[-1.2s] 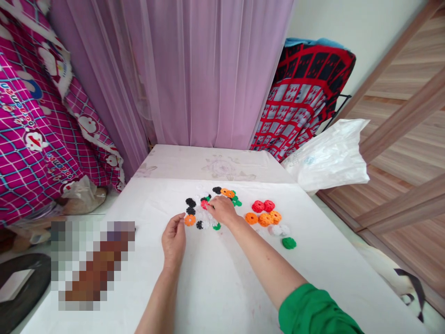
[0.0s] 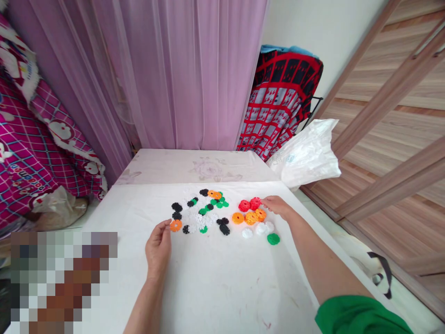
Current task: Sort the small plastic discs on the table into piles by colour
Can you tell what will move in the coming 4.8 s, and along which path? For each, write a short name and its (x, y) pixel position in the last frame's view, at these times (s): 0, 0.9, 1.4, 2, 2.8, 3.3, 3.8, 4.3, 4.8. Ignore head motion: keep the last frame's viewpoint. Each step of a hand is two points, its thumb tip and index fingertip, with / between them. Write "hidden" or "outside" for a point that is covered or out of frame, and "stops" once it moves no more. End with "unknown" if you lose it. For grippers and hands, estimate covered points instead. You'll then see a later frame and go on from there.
orange plastic disc: (175, 225) (175, 225) (175, 225) (174, 227) (237, 214) (240, 216) hidden hidden hidden
orange plastic disc: (213, 193) (212, 193) (211, 197) (175, 224) (239, 212) (244, 217) hidden hidden hidden
left hand: (169, 225)/(170, 221) (165, 226)/(166, 221) (165, 226)/(166, 222) (156, 227)/(157, 221) (161, 225)/(162, 220) stops
right hand: (261, 200)/(260, 206) (213, 197)/(215, 191) (212, 202)/(212, 196) (172, 235)/(176, 224) (238, 218)/(237, 208) (242, 219)/(240, 213) (248, 222)/(245, 227) (237, 221)/(233, 209) (226, 209)/(224, 206)

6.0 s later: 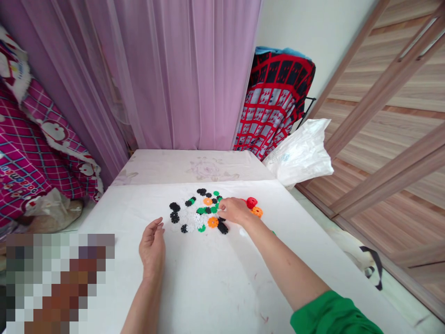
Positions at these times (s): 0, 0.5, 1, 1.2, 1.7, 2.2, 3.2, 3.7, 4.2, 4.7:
orange plastic disc: (213, 222) (222, 208) (238, 211) (237, 212) hidden hidden hidden hidden hidden hidden
orange plastic disc: (207, 201) (207, 201) (207, 201) (207, 201) (207, 201) (218, 198) (248, 215) stops
left hand: (162, 226)/(160, 220) (161, 225)/(161, 220) (161, 226)/(160, 220) (161, 226)/(160, 220) (161, 226)/(160, 220) (161, 226)/(160, 220) (164, 227)/(163, 221) (165, 238)/(166, 232) (167, 242)/(169, 235) (202, 232)/(205, 223)
right hand: (221, 213)/(220, 212) (223, 213)/(221, 206) (239, 216)/(236, 210) (237, 216)/(235, 211) (211, 204)/(212, 201) (219, 203)/(218, 195) (256, 219)/(253, 224) (219, 233)/(223, 224) (223, 232)/(224, 222) (230, 242)/(227, 241)

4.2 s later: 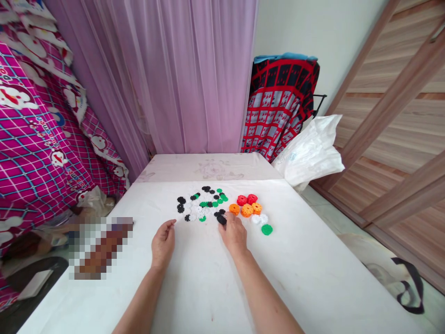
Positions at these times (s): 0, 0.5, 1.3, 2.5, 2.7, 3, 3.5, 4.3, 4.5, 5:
black plastic disc: (222, 221) (222, 221) (222, 221) (220, 216) (218, 215) (218, 213) (220, 216) stops
left hand: (173, 226)/(175, 222) (203, 221)/(206, 215) (214, 220)/(216, 215) (171, 215)/(174, 210) stops
right hand: (222, 224)/(224, 215) (228, 232)/(226, 232) (225, 227)/(222, 225) (219, 216)/(222, 214) (218, 216)/(221, 214) (220, 215)/(219, 215) (227, 217)/(226, 221) (228, 224)/(230, 218) (226, 224)/(227, 220) (224, 222)/(224, 209)

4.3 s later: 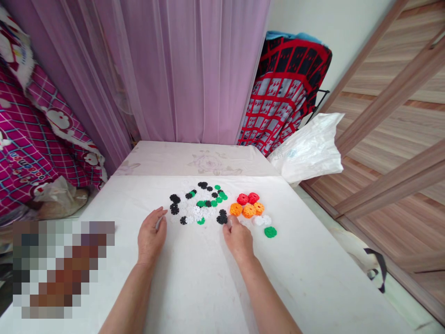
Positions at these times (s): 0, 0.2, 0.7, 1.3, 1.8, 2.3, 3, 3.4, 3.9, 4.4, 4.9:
left hand: (163, 218)/(167, 212) (163, 218)/(167, 212) (163, 218)/(167, 212) (162, 218)/(167, 212) (163, 218)/(167, 212) (163, 218)/(167, 212) (163, 218)/(167, 212) (163, 218)/(167, 213) (163, 218)/(168, 213) (169, 218)/(166, 209) (169, 225)/(166, 214)
right hand: (228, 226)/(229, 219) (226, 226)/(226, 221) (224, 224)/(222, 208) (227, 219)/(222, 211) (227, 212)/(223, 213) (226, 214)/(226, 210) (222, 224)/(215, 219) (222, 222)/(219, 222) (198, 240)/(197, 244) (199, 239)/(194, 244) (198, 239)/(193, 244)

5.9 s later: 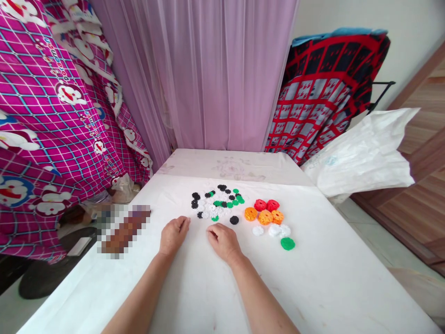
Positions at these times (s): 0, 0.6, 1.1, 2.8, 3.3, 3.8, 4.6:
white plastic disc: hidden hidden hidden hidden (203, 217) (207, 211) (187, 210)
left hand: (187, 220)/(188, 226) (180, 241)/(190, 235) (214, 280)/(221, 282) (206, 235)/(211, 233) (201, 227)/(206, 222) (205, 225)/(208, 219) (188, 210)/(190, 207)

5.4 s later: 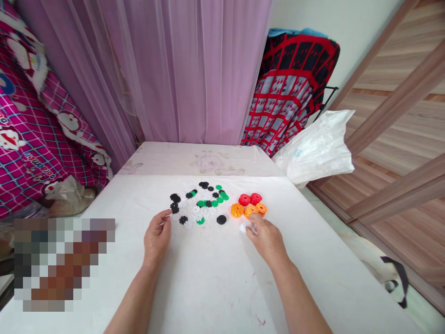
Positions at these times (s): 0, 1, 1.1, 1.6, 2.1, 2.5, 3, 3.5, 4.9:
white plastic disc: hidden hidden hidden (199, 217) (200, 220) (228, 227) (248, 225) hidden hidden
white plastic disc: hidden hidden hidden hidden hidden (213, 212) (213, 212) (213, 212) (221, 208)
right hand: (250, 227)/(249, 220) (246, 227)/(244, 219) (234, 225)/(230, 220) (200, 222)/(199, 220) (198, 224)/(201, 219) (228, 232)/(229, 228) (248, 226)/(251, 225) (238, 221)/(237, 218) (223, 212)/(221, 211)

